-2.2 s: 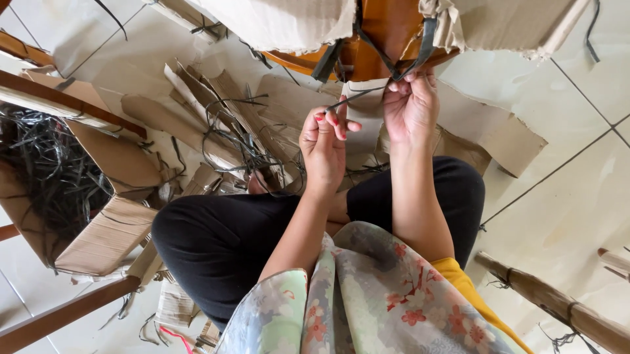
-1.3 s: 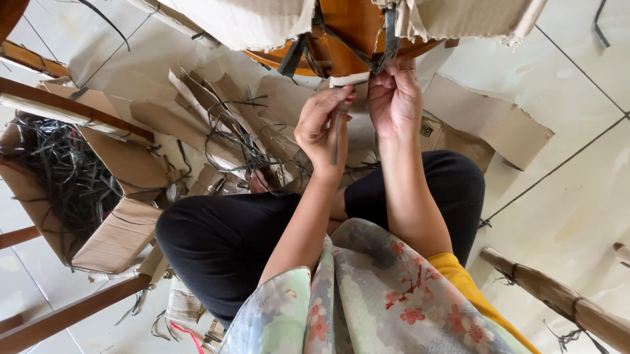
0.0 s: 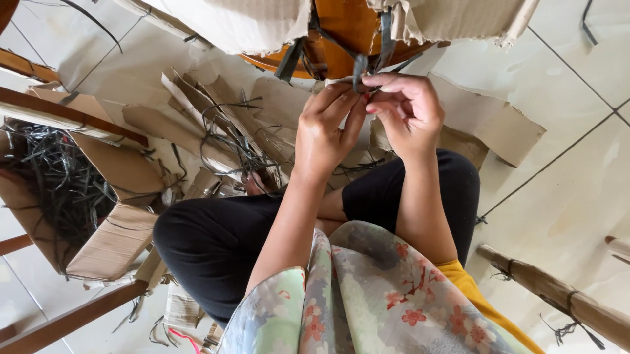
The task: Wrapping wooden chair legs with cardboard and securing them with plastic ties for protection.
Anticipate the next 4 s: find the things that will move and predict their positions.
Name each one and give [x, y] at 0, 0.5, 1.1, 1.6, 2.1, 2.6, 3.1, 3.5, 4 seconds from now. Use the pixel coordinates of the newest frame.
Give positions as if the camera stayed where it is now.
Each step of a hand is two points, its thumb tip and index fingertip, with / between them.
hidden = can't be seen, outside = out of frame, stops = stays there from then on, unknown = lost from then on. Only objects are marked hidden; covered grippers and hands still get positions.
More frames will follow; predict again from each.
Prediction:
left hand: [365, 97]/[367, 88] [358, 90]/[358, 72] [355, 97]/[344, 80] [357, 94]/[335, 70] [351, 100]/[332, 75] [349, 106]/[340, 95] [360, 105]/[329, 83] [358, 107]/[321, 95] [346, 109]/[314, 116]
right hand: [368, 98]/[384, 90] [361, 90]/[369, 94] [367, 81]/[366, 82] [368, 85]/[359, 87] [376, 84]/[362, 92] [363, 95]/[362, 95] [370, 96]/[366, 96] [361, 102]/[359, 103] [363, 98]/[365, 100]

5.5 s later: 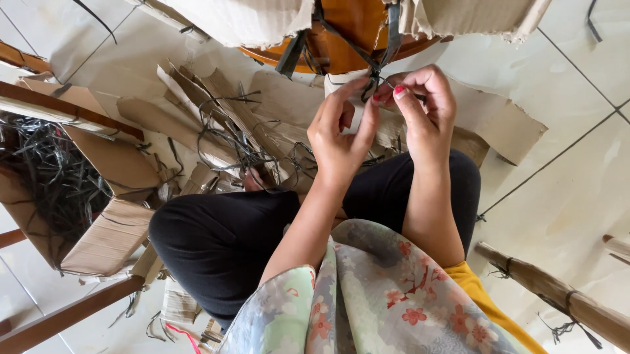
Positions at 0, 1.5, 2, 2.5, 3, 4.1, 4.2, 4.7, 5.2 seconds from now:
left hand: [372, 101]/[363, 80] [387, 100]/[362, 77] [366, 99]/[346, 96] [364, 92]/[358, 74] [371, 84]/[364, 73] [361, 90]/[342, 94] [373, 94]/[345, 93] [362, 91]/[340, 97] [358, 94]/[344, 110]
right hand: [400, 92]/[402, 91] [396, 92]/[401, 95] [396, 88]/[404, 93] [390, 92]/[395, 103] [388, 96]/[390, 110] [399, 87]/[403, 95] [397, 88]/[401, 95] [401, 81]/[405, 81] [394, 64]/[395, 53]

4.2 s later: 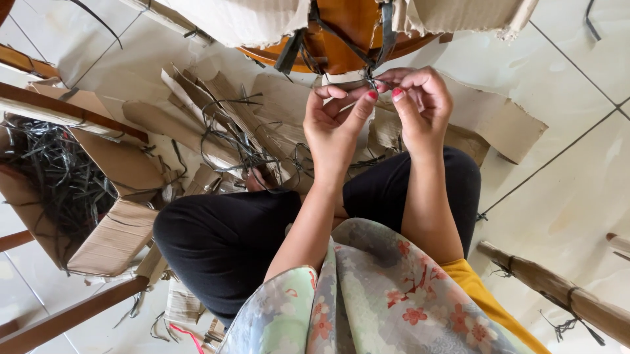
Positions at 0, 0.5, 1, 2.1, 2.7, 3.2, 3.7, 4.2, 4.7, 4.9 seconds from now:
dark plastic tie: [369, 78] [372, 73] [375, 69] [369, 64] stops
dark plastic tie: hidden hidden hidden [296, 148] [284, 139] [302, 172] [329, 188] [395, 118] [357, 94] [355, 96]
left hand: [372, 93]/[345, 93] [361, 91]/[340, 96] [357, 93]/[343, 110] [279, 165]/[285, 159] [273, 148]/[272, 138] [260, 156]/[280, 166] [261, 178]/[280, 192] [331, 138]/[319, 112] [348, 112]/[323, 80] [364, 106]/[324, 73]
right hand: [395, 87]/[400, 95] [400, 80]/[404, 80] [393, 64]/[394, 53] [310, 152]/[313, 149] [299, 147]/[301, 148] [334, 185]/[333, 181] [405, 201]/[401, 195] [402, 120]/[401, 124] [359, 94]/[357, 88] [362, 93]/[359, 84]

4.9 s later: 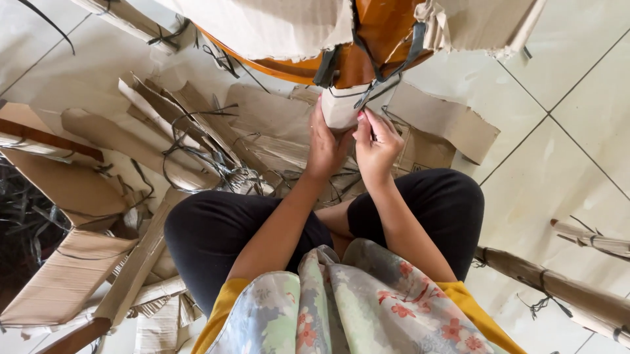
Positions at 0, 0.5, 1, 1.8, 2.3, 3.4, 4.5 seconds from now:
dark plastic tie: [358, 118] [357, 132] [346, 134] [308, 93] [297, 89] [321, 137] [314, 122]
left hand: [359, 127]/[323, 95] [354, 129]/[331, 96] [323, 150]/[325, 143] [324, 127]/[327, 85] [327, 112]/[316, 85] [334, 131]/[340, 131] [310, 120]/[322, 126]
right hand: [364, 115]/[363, 107] [344, 125]/[358, 106] [325, 128]/[350, 121] [327, 112]/[346, 91] [325, 109]/[345, 88] [327, 125]/[349, 96] [345, 113]/[368, 107]

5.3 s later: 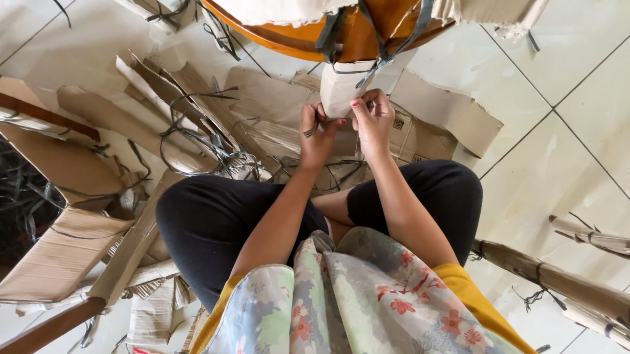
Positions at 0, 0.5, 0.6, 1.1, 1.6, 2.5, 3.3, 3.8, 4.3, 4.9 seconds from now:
dark plastic tie: [319, 122] [338, 122] [340, 121] [315, 127] [332, 126] [349, 119] [347, 128] [341, 128] [343, 121] [336, 125]
left hand: [348, 118]/[325, 118] [346, 118]/[327, 120] [343, 117]/[328, 119] [320, 118]/[325, 129] [324, 121]/[328, 126] [336, 122]/[340, 120] [351, 136]/[352, 135] [346, 129]/[351, 136] [339, 118]/[344, 114] [315, 121]/[315, 115]
right hand: [353, 98]/[360, 105] [359, 119]/[371, 121] [355, 123]/[363, 126] [309, 130]/[322, 134] [311, 132]/[333, 126] [350, 129]/[364, 132] [329, 140]/[332, 144] [346, 133]/[352, 132] [352, 125]/[339, 130] [350, 125]/[343, 131]

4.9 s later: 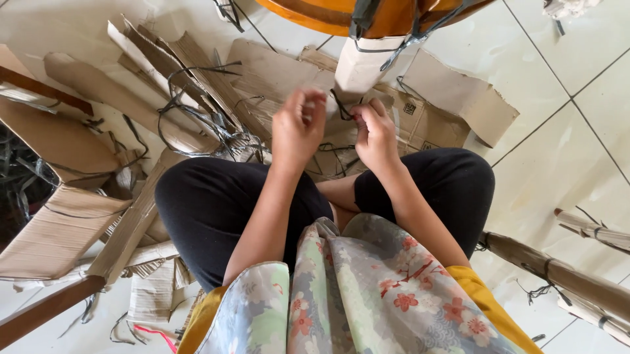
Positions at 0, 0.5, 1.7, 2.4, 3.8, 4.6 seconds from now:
dark plastic tie: [343, 108] [344, 113] [354, 100] [353, 99] [354, 99] [364, 102]
left hand: [320, 103]/[320, 97] [342, 123]/[342, 121] [349, 111]/[354, 110] [358, 109]/[360, 108] [356, 101]/[357, 100] [360, 104]/[357, 105]
right hand: [357, 109]/[350, 115] [355, 114]/[354, 117] [370, 92]/[368, 86] [369, 89]/[370, 87] [373, 105]/[363, 119] [371, 103]/[371, 98]

